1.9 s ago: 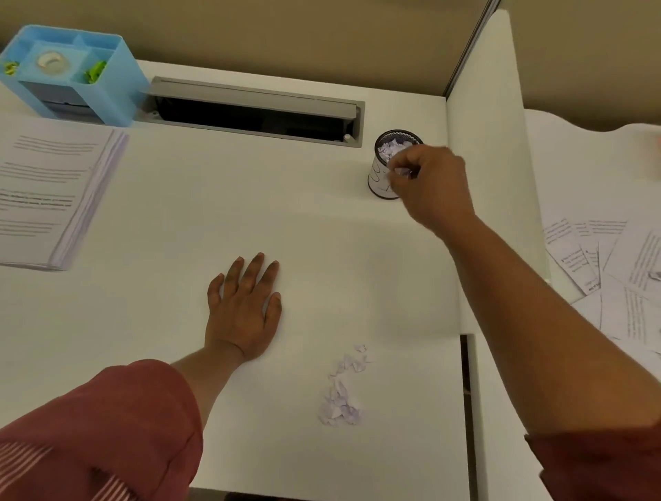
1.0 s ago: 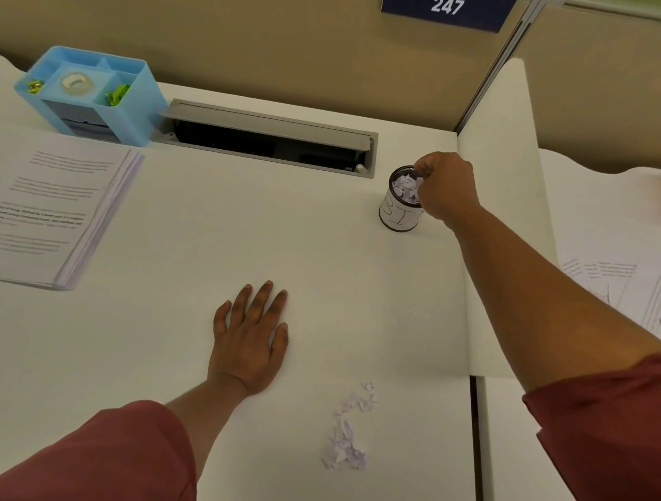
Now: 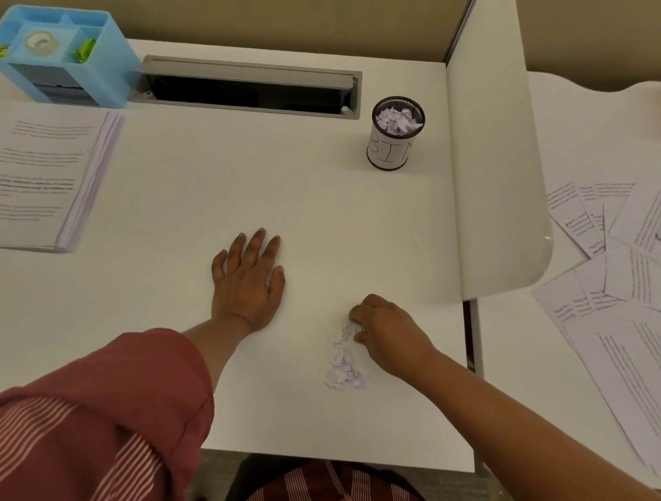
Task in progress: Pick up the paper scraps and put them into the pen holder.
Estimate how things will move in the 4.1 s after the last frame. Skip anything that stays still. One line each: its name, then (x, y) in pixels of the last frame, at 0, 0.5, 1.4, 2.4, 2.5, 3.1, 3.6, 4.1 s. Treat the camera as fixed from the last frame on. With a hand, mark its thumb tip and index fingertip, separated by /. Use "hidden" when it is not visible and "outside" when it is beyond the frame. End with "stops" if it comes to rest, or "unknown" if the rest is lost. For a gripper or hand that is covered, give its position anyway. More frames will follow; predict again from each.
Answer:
right hand: (362, 333)/(353, 322) (346, 338)/(343, 340) (385, 155)/(383, 152) (407, 116)/(396, 111) (387, 152)/(376, 149) (359, 324)/(331, 306) (367, 322)/(356, 326) (381, 195)/(382, 185)

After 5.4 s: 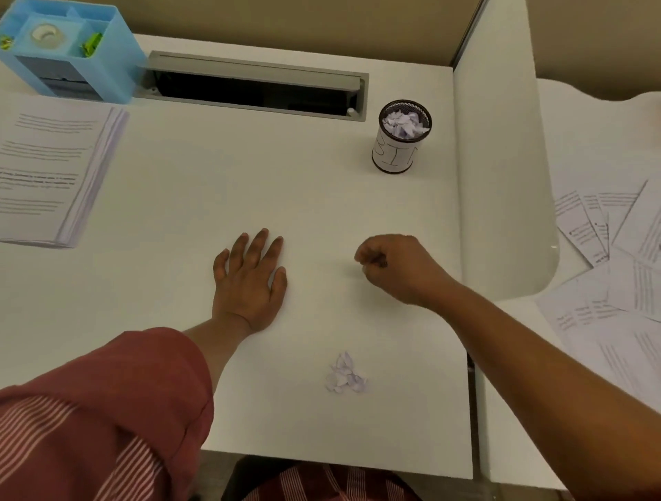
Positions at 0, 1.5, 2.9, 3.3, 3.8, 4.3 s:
crumpled white paper scraps: (347, 376) (406, 119) hidden hidden hidden hidden
right hand: (370, 273)/(358, 265) (412, 122)/(401, 122) (385, 220)/(366, 216) (339, 366)/(324, 344) (349, 371)/(334, 373) (372, 257)/(366, 253)

